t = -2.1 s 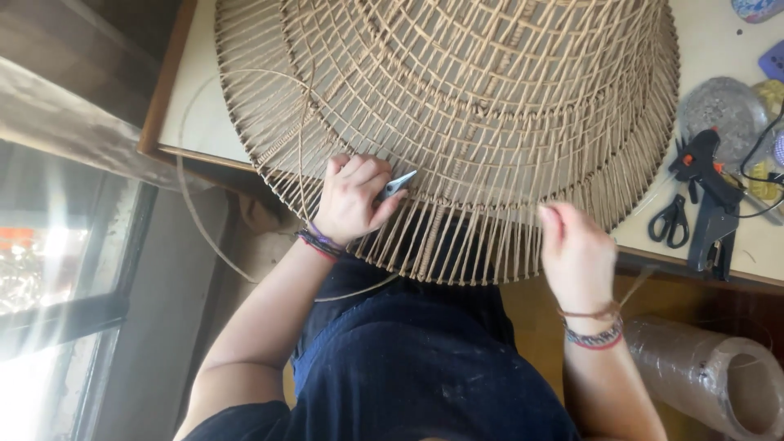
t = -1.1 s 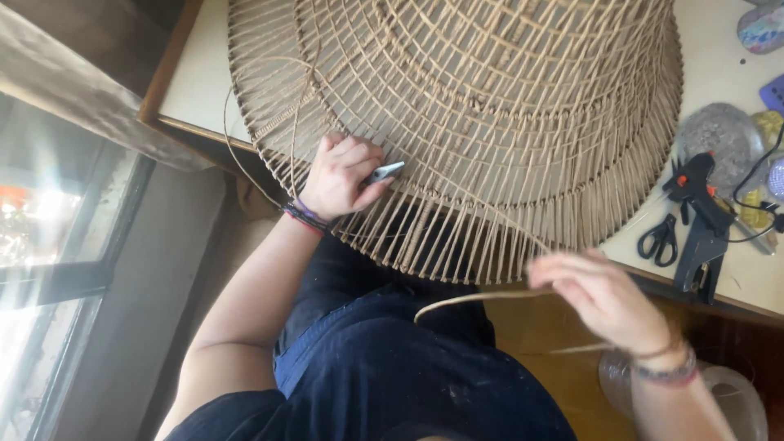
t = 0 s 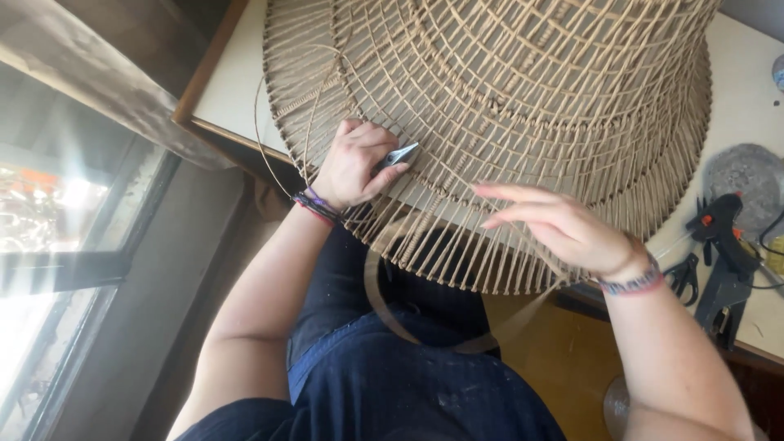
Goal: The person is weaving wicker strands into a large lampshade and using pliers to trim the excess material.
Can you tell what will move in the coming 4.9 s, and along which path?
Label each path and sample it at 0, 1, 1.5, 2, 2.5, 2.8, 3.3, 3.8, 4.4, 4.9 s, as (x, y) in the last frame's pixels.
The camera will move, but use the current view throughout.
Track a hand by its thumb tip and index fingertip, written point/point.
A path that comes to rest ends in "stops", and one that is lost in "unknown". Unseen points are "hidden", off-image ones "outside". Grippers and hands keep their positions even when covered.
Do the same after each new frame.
long loose wicker strand: (472, 345) (465, 258) (526, 294) (383, 200) (581, 361) (415, 216) (417, 232) (426, 265) (536, 380) (432, 362)
left hand: (408, 168)/(392, 161) (390, 162)/(396, 167) (394, 166)/(394, 164) (398, 166)/(397, 163) stops
right hand: (532, 212)/(485, 228) (501, 306)/(523, 312) (488, 196)/(456, 210) (467, 235)/(478, 244) (510, 199)/(466, 193) (428, 198)/(424, 194) (591, 259)/(550, 247) (447, 222)/(448, 220) (523, 193)/(485, 168) (480, 233)/(486, 241)

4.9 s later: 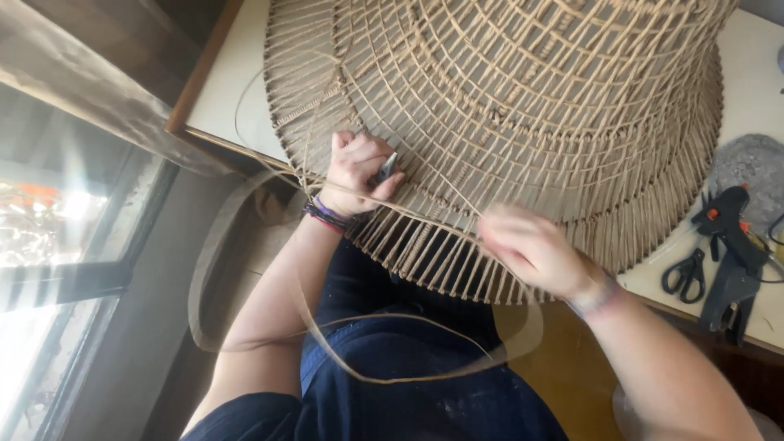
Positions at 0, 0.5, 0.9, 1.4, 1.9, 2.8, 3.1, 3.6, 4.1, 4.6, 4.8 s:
long loose wicker strand: (429, 377) (503, 413) (347, 263) (385, 288) (388, 276) (388, 272) (370, 285) (380, 282) (400, 286) (409, 227) (398, 239)
right hand: (479, 245)/(485, 253) (538, 222)/(518, 210) (433, 223)/(452, 231) (526, 244)/(510, 236) (456, 247)/(463, 249) (476, 233)/(443, 208) (425, 206)/(427, 213) (491, 276)/(493, 261) (459, 199)/(446, 191) (512, 283)/(527, 308) (564, 314)/(579, 346)

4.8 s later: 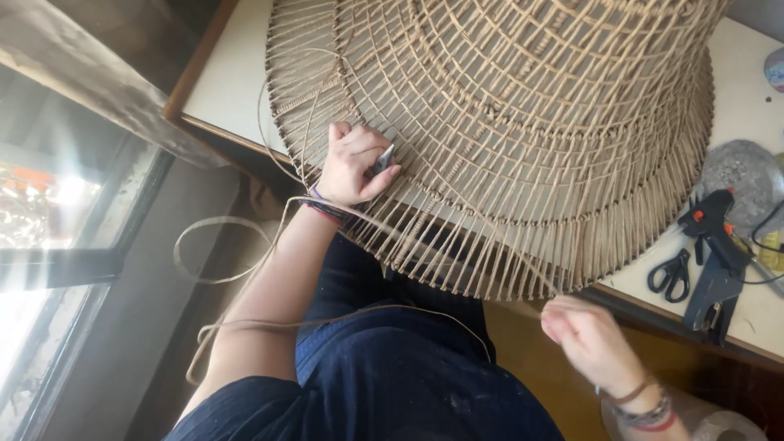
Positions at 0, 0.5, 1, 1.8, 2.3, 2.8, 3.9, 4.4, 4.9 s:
long loose wicker strand: (392, 233) (390, 332) (404, 336) (391, 303) (395, 289) (397, 308) (407, 340) (415, 218) (411, 346)
right hand: (552, 309)/(566, 341) (422, 203)/(418, 199) (539, 282)/(520, 285) (416, 191)/(426, 195) (546, 288)/(536, 296) (422, 204)/(424, 208) (447, 197)/(441, 193) (541, 298)/(554, 319) (444, 196)/(432, 194)

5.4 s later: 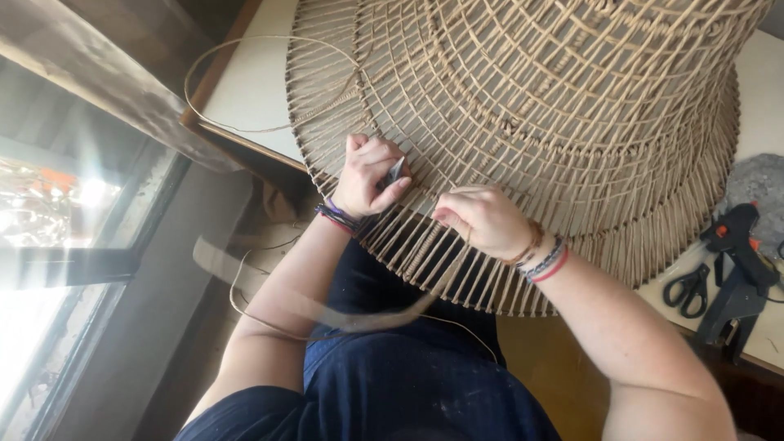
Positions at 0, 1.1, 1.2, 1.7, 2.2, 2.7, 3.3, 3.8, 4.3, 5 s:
yellow and black needle-nose pliers: (392, 174) (395, 174) (395, 174) (396, 176) (393, 178) (392, 178) (397, 177) (363, 174) (338, 95) (335, 74)
long loose wicker strand: (392, 320) (433, 375) (427, 372) (365, 197) (419, 347) (410, 340) (424, 233) (415, 332) (399, 307) (377, 274)
left hand: (409, 182)/(406, 177) (412, 183)/(407, 178) (412, 183)/(406, 178) (412, 184)/(404, 179) (411, 182)/(402, 180) (410, 183)/(404, 178) (412, 179)/(404, 173) (371, 162)/(372, 177) (330, 82)/(345, 71) (327, 48)/(333, 62)
right hand: (436, 218)/(437, 219) (512, 220)/(488, 211) (482, 208)/(463, 201) (444, 219)/(447, 226) (520, 238)/(503, 228) (470, 207)/(453, 200) (548, 294)/(563, 312) (524, 254)/(533, 246) (484, 220)/(482, 212) (491, 222)/(506, 252)

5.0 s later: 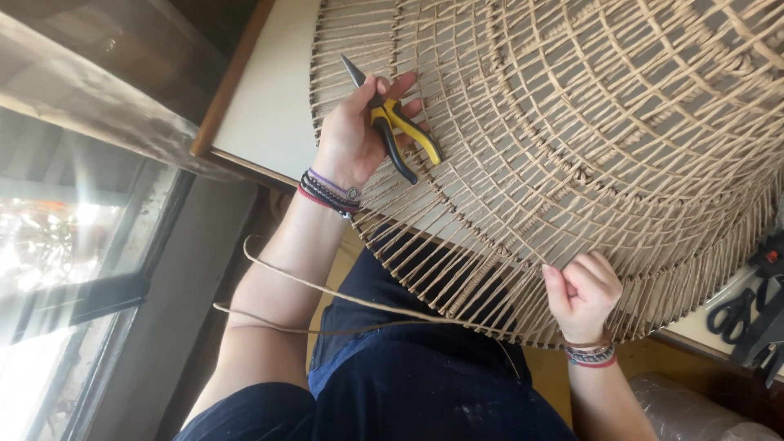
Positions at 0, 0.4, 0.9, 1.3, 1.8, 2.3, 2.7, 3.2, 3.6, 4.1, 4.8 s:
yellow and black needle-nose pliers: (381, 108) (380, 110) (402, 198) (449, 235) (455, 236) (448, 258) (455, 295) (488, 279) (523, 232) (421, 345) (455, 361)
long loose wicker strand: (423, 315) (425, 326) (433, 369) (440, 380) (447, 392) (440, 411) (451, 383) (459, 401) (408, 331) (482, 428) (488, 402)
left hand: (372, 78)/(380, 96) (371, 81)/(381, 97) (425, 187)/(428, 182) (467, 235)/(485, 211) (453, 242)/(489, 203) (450, 259)/(481, 242) (475, 300)/(486, 294) (512, 301)/(518, 290) (554, 244)/(569, 242) (441, 365)/(432, 362) (494, 360)/(497, 296)
right hand: (550, 265)/(562, 293) (562, 265)/(571, 295) (558, 255)/(574, 289) (539, 272)/(550, 289) (559, 264)/(553, 287) (566, 274)/(571, 262) (515, 407)/(512, 379) (496, 402)/(495, 387) (408, 440)/(400, 388) (568, 291)/(561, 289) (521, 338)/(519, 334)

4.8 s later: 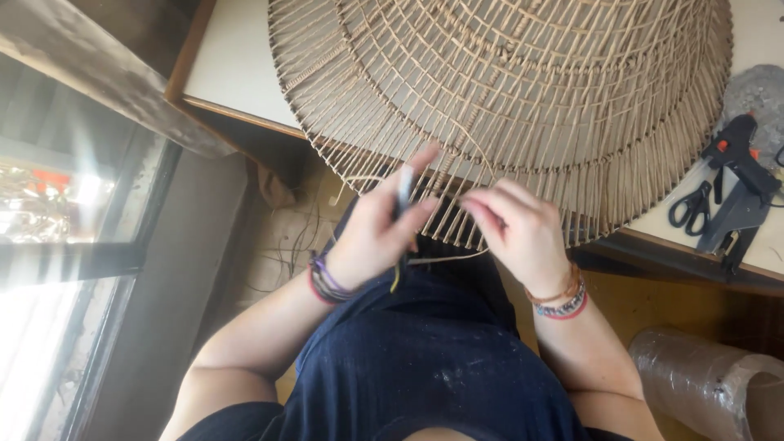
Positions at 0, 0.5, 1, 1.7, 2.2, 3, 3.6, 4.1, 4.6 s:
yellow and black needle-nose pliers: (402, 214) (445, 224) (397, 186) (427, 166) (484, 211) (489, 182) (572, 213) (551, 213) (501, 183)
long loose wicker strand: (441, 258) (465, 243) (467, 243) (419, 245) (417, 229) (434, 231) (483, 217) (451, 184) (461, 182)
left hand: (436, 206)/(432, 148) (462, 223)/(469, 206) (431, 165)/(435, 170) (434, 126)/(446, 114) (378, 88)/(399, 78) (432, 116)/(429, 117) (435, 133)/(402, 63) (432, 102)/(465, 77) (467, 118)/(455, 125)
right hand: (468, 202)/(467, 199) (480, 217)/(480, 216) (531, 181)/(537, 170) (443, 212)/(458, 160) (479, 239)/(476, 219) (498, 225)/(473, 213) (575, 235)/(587, 219) (562, 241)/(568, 214) (511, 220)/(484, 206)

